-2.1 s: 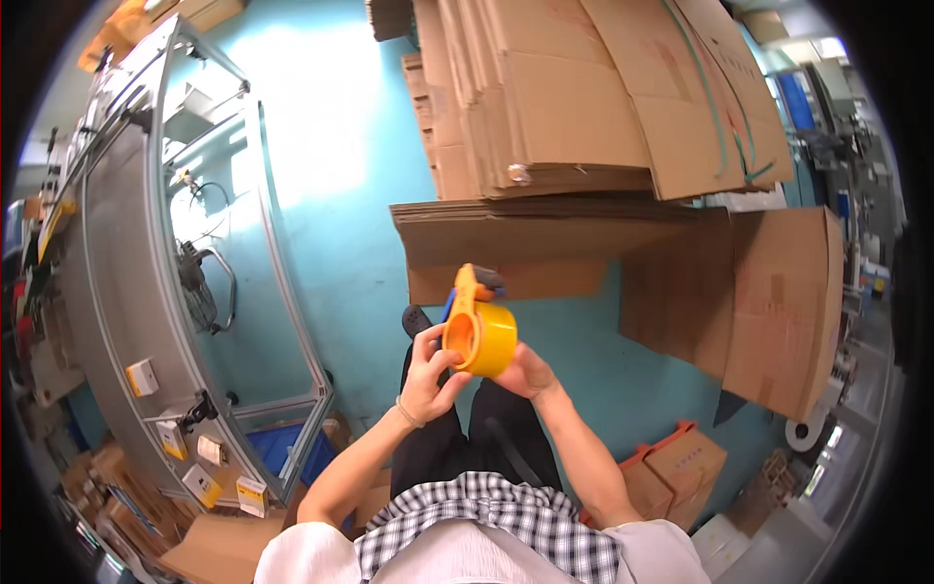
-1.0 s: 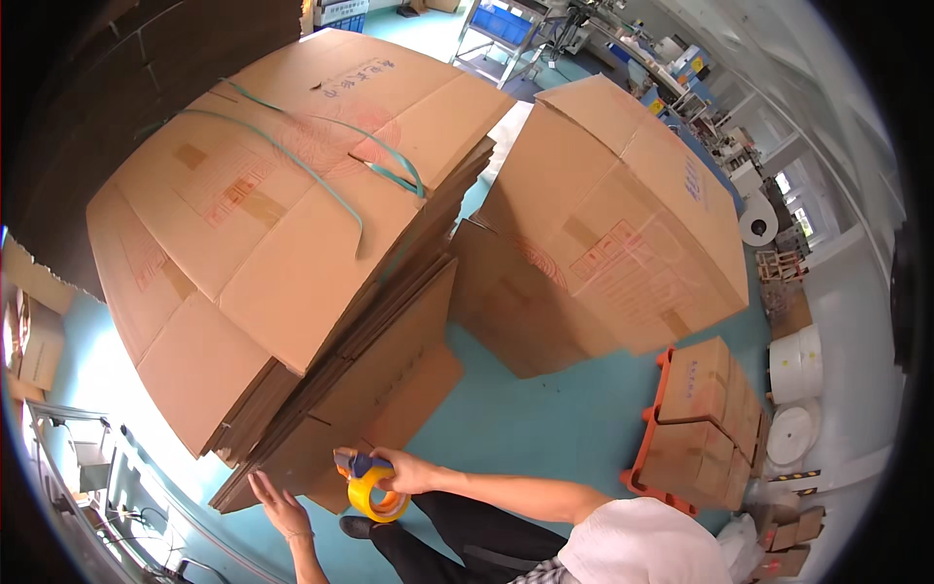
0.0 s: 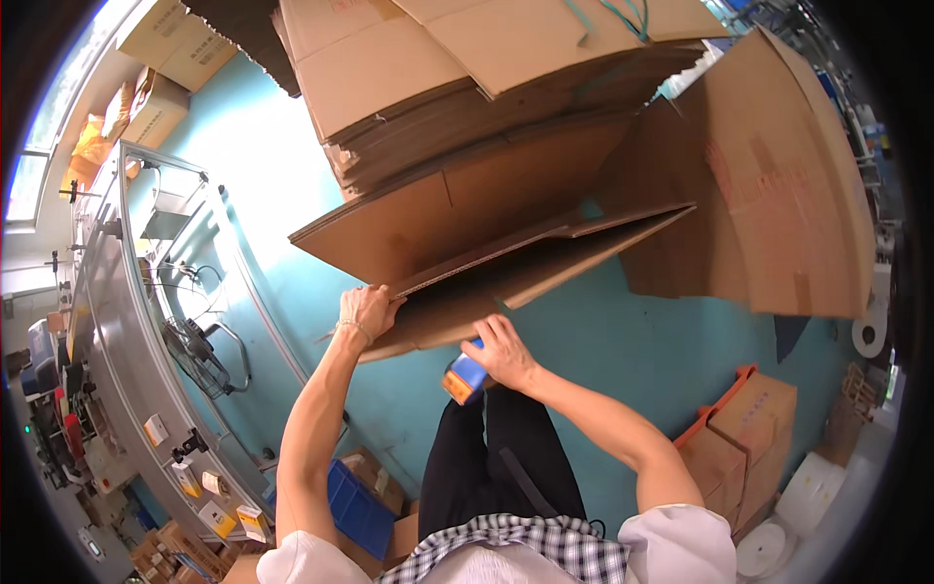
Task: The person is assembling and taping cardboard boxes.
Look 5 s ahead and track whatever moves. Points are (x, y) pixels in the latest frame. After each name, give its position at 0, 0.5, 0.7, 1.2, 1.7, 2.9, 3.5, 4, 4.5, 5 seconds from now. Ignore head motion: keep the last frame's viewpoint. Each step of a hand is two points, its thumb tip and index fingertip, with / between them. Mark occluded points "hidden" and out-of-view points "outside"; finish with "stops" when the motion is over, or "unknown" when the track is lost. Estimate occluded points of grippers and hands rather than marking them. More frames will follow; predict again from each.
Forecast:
blue and orange tape dispenser with yellow tape: (467, 375) (545, 444) (603, 386) (660, 346) (519, 413) (508, 381) (475, 411) (470, 412) (450, 412) (626, 338)
brown cardboard box: (489, 288) (551, 330) (547, 342) (519, 349) (485, 388) (464, 388) (416, 407) (416, 407) (456, 385) (499, 375)
left hand: (399, 297)/(379, 303) (443, 334)/(424, 342) (450, 333)/(432, 333) (407, 405)/(366, 375) (475, 392)/(447, 370) (395, 408)/(395, 407) (434, 415)/(435, 403) (386, 408)/(386, 408) (413, 402)/(402, 394) (397, 404)/(390, 401)
right hand: (476, 351)/(473, 347) (557, 455)/(558, 434) (618, 398)/(628, 379) (673, 351)/(680, 335) (538, 410)/(532, 385) (526, 393)/(515, 366) (514, 414)/(476, 408) (506, 425)/(461, 418) (485, 428)/(442, 413) (655, 351)/(628, 338)

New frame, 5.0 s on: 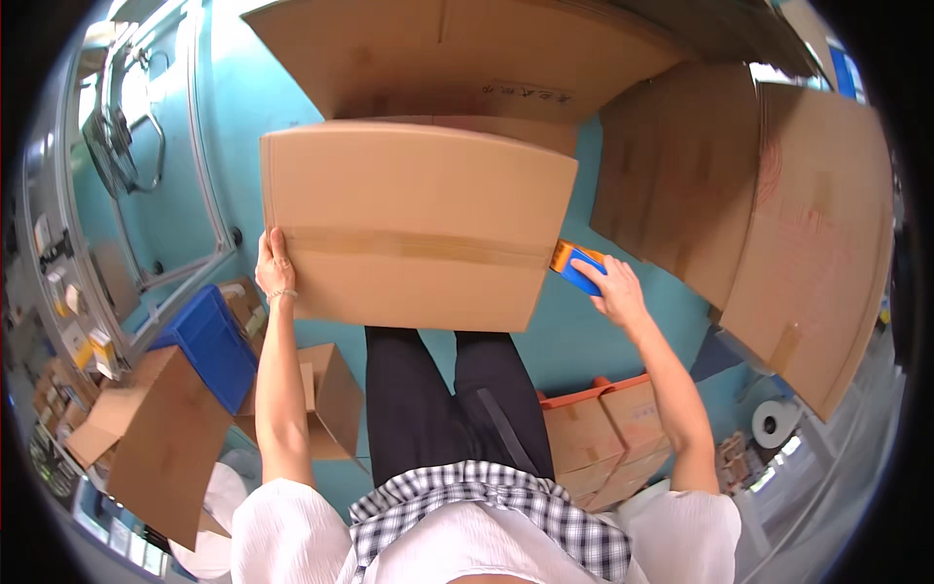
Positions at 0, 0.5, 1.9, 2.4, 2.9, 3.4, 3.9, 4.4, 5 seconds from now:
blue and orange tape dispenser with yellow tape: (579, 266) (560, 251) (707, 556) (806, 552) (798, 490) (522, 235) (409, 148) (375, 175) (384, 200)
brown cardboard box: (412, 234) (402, 229) hidden hidden hidden (877, 351) stops
brown cardboard box: (460, 61) (460, 61) (460, 61) (460, 61) (460, 61) (460, 61) (437, 93) (450, 112) (442, 95)
left hand: (278, 230)/(275, 226) (238, 235)/(236, 237) (124, 487)/(127, 426) unknown
right hand: (604, 298)/(582, 266) (552, 259)/(553, 237) (676, 563)/(706, 536) (797, 556)/(809, 543) (790, 485)/(796, 484) (531, 257)/(547, 233) (446, 159)/(439, 132) (408, 186)/(400, 155) (422, 209)/(413, 183)

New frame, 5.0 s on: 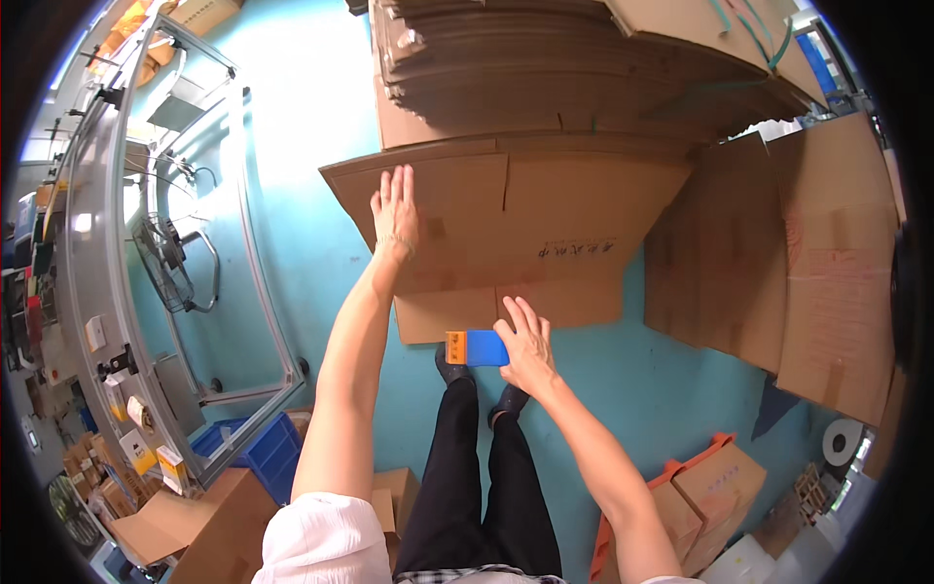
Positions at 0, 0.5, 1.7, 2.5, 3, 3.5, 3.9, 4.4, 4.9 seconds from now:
blue and orange tape dispenser with yellow tape: (477, 347) (459, 303) (655, 465) (598, 386) (661, 355) (647, 358) (557, 404) (533, 406) (528, 417)
brown cardboard box: (508, 234) (515, 247) (538, 426) (564, 372) (556, 370) (565, 362) (556, 355) (556, 355) (565, 359)
left hand: (419, 214)/(410, 171) (421, 213)/(406, 191) (415, 404)/(377, 398) (525, 410)/(522, 363) (482, 422)/(467, 398) (455, 383)/(453, 382) (466, 390)/(460, 386) (434, 371)/(433, 368) (469, 378)/(455, 370)
right hand: (512, 352)/(503, 330) (497, 304)/(484, 283) (674, 466)/(678, 451) (610, 401)/(621, 379) (676, 360)/(698, 332) (647, 371)/(654, 353) (582, 421)/(574, 395) (573, 428)/(531, 408) (575, 442)/(541, 426)

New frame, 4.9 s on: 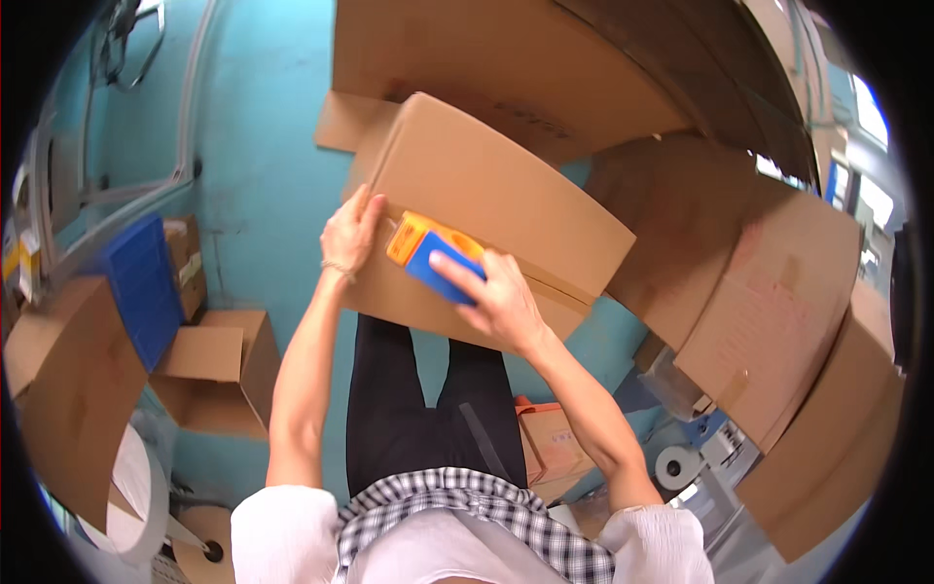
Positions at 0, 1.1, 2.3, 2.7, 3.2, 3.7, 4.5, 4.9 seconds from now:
blue and orange tape dispenser with yellow tape: (436, 257) (573, 276) (564, 310) (484, 501) (497, 521) (519, 543) (499, 400) (494, 390)
brown cardboard box: (482, 226) (462, 239) (492, 256) (509, 430) (580, 450) (579, 455) (553, 362) (559, 363)
left hand: (378, 196)/(363, 188) (560, 310)/(573, 280) (380, 193)/(370, 187) (532, 409)/(554, 365) (620, 452)/(644, 415) (536, 493)/(568, 457) (519, 358)/(543, 357) (500, 372)/(535, 349)
right hand: (476, 310)/(452, 268) (573, 298)/(580, 273) (555, 325)/(560, 321) (477, 504)/(479, 497) (493, 524)/(496, 516) (515, 542)/(520, 536) (501, 398)/(491, 389) (497, 393)/(489, 389)

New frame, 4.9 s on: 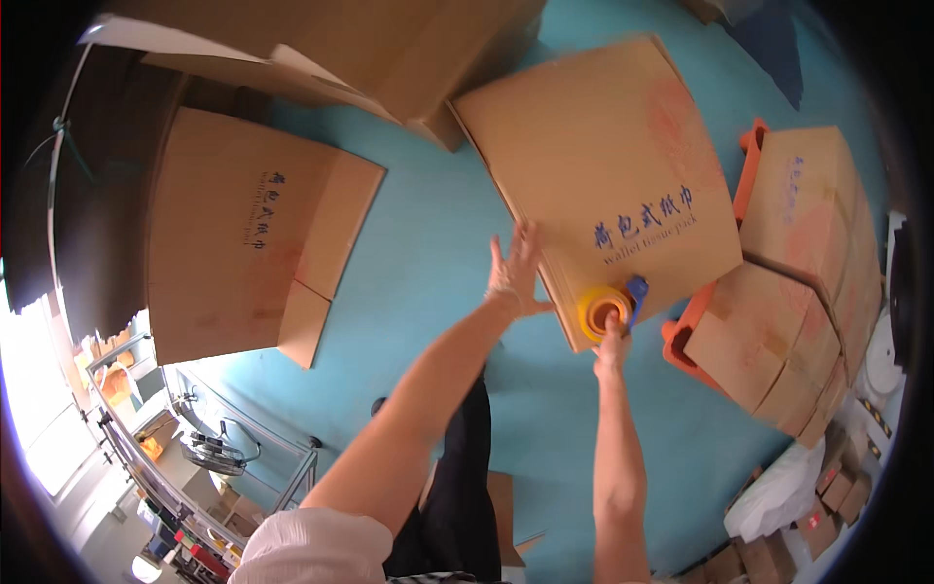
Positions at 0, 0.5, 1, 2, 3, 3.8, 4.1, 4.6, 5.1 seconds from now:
blue and orange tape dispenser with yellow tape: (613, 308) (631, 247) (280, 331) (223, 451) (208, 337) (247, 359) (155, 372) (249, 344) (236, 401)
brown cardboard box: (601, 182) (577, 159) stops
brown cardboard box: (255, 234) (255, 234) (257, 249) (208, 325) (233, 351) (256, 348) (205, 355) (235, 353) (227, 369)
left hand: (550, 308)/(536, 236) (372, 335)/(350, 309) (184, 320)/(161, 314) (152, 373)/(150, 379) (192, 416)/(172, 385) (285, 454)/(288, 430) (250, 404)/(235, 399) (240, 404)/(236, 406) (222, 393)/(224, 394)
right hand: (612, 310)/(614, 310) (609, 249)/(623, 244) (293, 331)/(276, 313) (222, 433)/(210, 429) (226, 340)/(200, 316) (248, 361)/(246, 339) (146, 350)/(137, 338) (248, 336)/(234, 331) (246, 405)/(220, 399)

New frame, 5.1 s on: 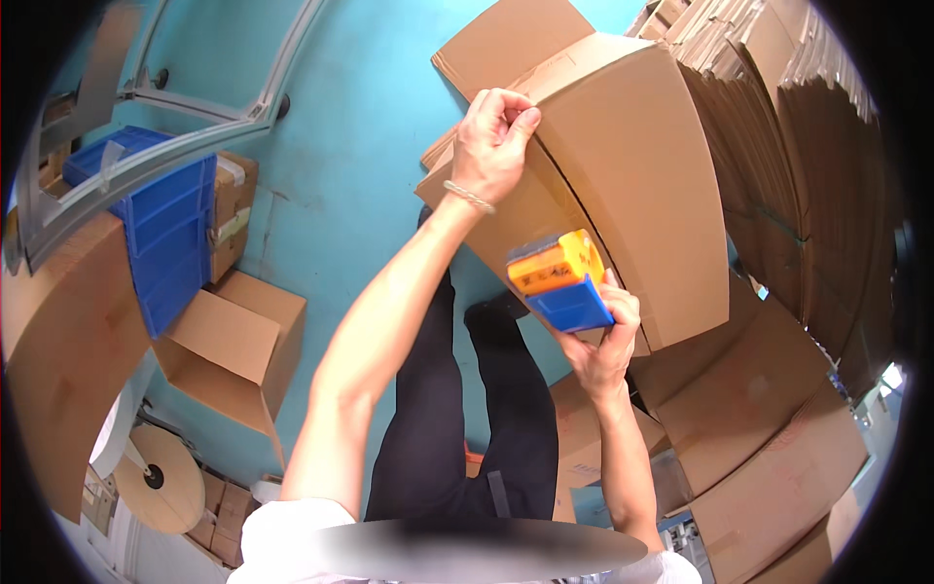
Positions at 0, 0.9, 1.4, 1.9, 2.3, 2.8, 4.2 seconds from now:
blue and orange tape dispenser with yellow tape: (562, 280) (579, 253) (555, 219) (650, 377) (652, 363) (657, 324) (646, 324)
brown cardboard box: (591, 197) (565, 163) (587, 181) (606, 216) (632, 254) (634, 235) (605, 227)
left hand: (531, 113)/(522, 110) (550, 209)/(555, 208) (497, 102)/(474, 80) (492, 116)/(487, 86) (612, 289)/(615, 251) (617, 326)/(651, 308) (473, 121)/(470, 100)
right hand: (553, 316)/(599, 298) (569, 289)/(603, 265) (545, 277)/(543, 214) (636, 417)/(642, 390) (641, 390)/(653, 370) (645, 343)/(662, 319) (635, 346)/(625, 334)

